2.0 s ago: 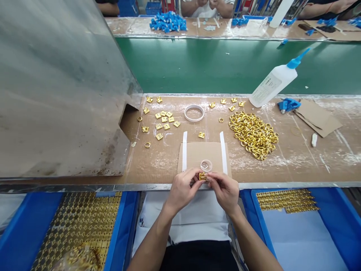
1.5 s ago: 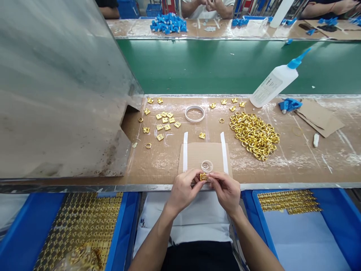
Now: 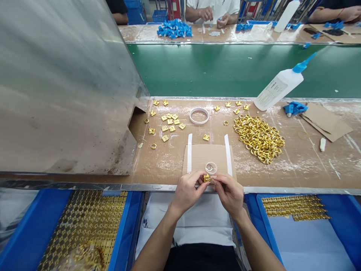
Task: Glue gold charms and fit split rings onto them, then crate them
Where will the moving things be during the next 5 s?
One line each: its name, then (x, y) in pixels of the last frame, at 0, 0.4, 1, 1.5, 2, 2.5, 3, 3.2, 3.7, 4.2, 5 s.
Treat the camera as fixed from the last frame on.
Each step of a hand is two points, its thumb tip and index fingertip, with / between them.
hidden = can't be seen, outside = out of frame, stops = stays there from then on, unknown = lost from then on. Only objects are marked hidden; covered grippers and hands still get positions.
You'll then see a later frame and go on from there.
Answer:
thin glue applicator stick: (213, 179) (212, 178) (213, 167) (213, 167) (216, 175) (212, 177) (211, 177) (212, 178) (210, 179) (210, 180) (214, 166)
right hand: (216, 180)/(211, 179) (215, 180)/(212, 179) (217, 168)/(211, 166) (217, 167)/(210, 166) (224, 174)/(217, 174) (217, 178)/(211, 177) (217, 179)/(209, 178) (217, 179)/(210, 178) (215, 180)/(208, 178) (215, 181)/(208, 178) (218, 168)/(211, 166)

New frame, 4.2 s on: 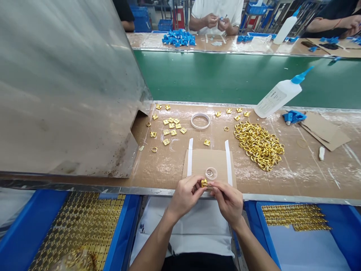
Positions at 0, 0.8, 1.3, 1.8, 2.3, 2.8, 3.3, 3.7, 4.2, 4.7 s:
thin glue applicator stick: (209, 185) (214, 172) (212, 172) (216, 181) (211, 184) (210, 185) (210, 185) (211, 183) (210, 183) (217, 173)
right hand: (215, 187)/(207, 184) (218, 174)/(211, 171) (217, 174)/(210, 172) (223, 181)/(216, 180) (215, 186)/(210, 184) (215, 186)/(209, 185) (215, 186)/(209, 185) (215, 186)/(209, 184) (215, 186)/(208, 184) (223, 176)/(216, 175)

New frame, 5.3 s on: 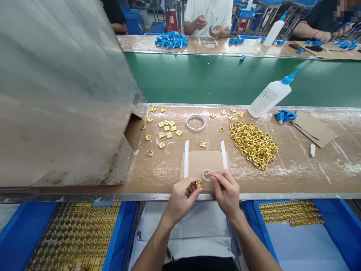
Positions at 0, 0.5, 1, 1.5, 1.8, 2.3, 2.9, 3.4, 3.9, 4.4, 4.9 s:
square gold charm: (199, 184) (200, 184) (202, 186) (203, 186) (202, 186) (203, 185) (203, 185) (199, 188) (198, 213) (194, 245) (196, 263)
thin glue applicator stick: (209, 174) (212, 174) (210, 184) (209, 185) (209, 186) (210, 185) (209, 187) (212, 174) hidden hidden hidden
left hand: (200, 187)/(202, 182) (201, 187)/(204, 183) (204, 189)/(206, 184) (204, 188)/(206, 185) (203, 188)/(206, 184) (204, 188)/(207, 184) (204, 188)/(206, 184) (202, 192)/(202, 186) (201, 219)/(203, 211) (200, 249)/(200, 243) (200, 269)/(200, 258)
right hand: (213, 176)/(206, 175) (220, 174)/(213, 174) (217, 184)/(210, 184) (214, 186)/(208, 186) (214, 186)/(207, 186) (215, 186)/(207, 186) (213, 187)/(206, 186) (216, 175)/(211, 169) (198, 216)/(197, 220) (191, 257)/(195, 253) outside

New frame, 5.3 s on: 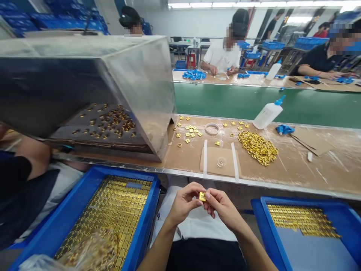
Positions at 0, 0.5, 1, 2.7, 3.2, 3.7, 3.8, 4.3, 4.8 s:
square gold charm: (202, 196) (163, 184) (126, 196) (96, 204) (127, 191) (156, 178) (162, 178) (177, 170) (181, 166)
gold split ring: hidden hidden hidden hidden (133, 182) (168, 169) (174, 169) (187, 169) (194, 161)
left hand: (204, 203)/(205, 194) (163, 188)/(164, 183) (131, 199)/(131, 195) (90, 207)/(101, 200) (121, 194)/(132, 185) (153, 183)/(157, 174) (159, 181)/(163, 173) (176, 174)/(177, 167) (180, 167)/(182, 163)
right hand: (203, 191)/(205, 204) (182, 180)/(183, 187) (120, 195)/(135, 204) (71, 143)/(71, 143) (127, 178)/(134, 178) (165, 168)/(167, 165) (171, 167)/(173, 166) (187, 171)/(185, 167) (194, 161)/(189, 157)

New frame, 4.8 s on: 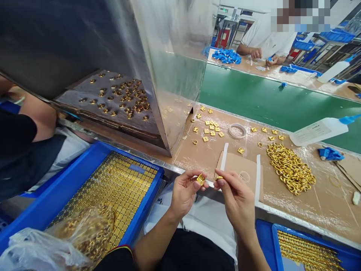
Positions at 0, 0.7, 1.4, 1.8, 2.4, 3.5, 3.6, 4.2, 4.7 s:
square gold charm: (201, 180) (204, 180) (202, 183) (200, 182) (192, 182) (185, 183) (185, 182) (183, 182) (180, 184)
gold split ring: (219, 178) (208, 180) (205, 182) (202, 182) (196, 181) (189, 182) (189, 182) (187, 181) (184, 183)
left hand: (201, 183)/(201, 174) (206, 184)/(205, 176) (204, 188)/(202, 182) (202, 187)/(200, 182) (193, 185)/(193, 177) (186, 178)/(188, 187) (186, 177)/(189, 186) (183, 177)/(185, 183) (181, 179)/(182, 188)
right hand: (219, 178)/(213, 172) (209, 180)/(207, 180) (204, 181)/(203, 188) (203, 181)/(200, 191) (201, 182)/(191, 178) (193, 186)/(190, 188) (193, 186)/(190, 187) (191, 184)/(187, 188) (189, 186)/(184, 187)

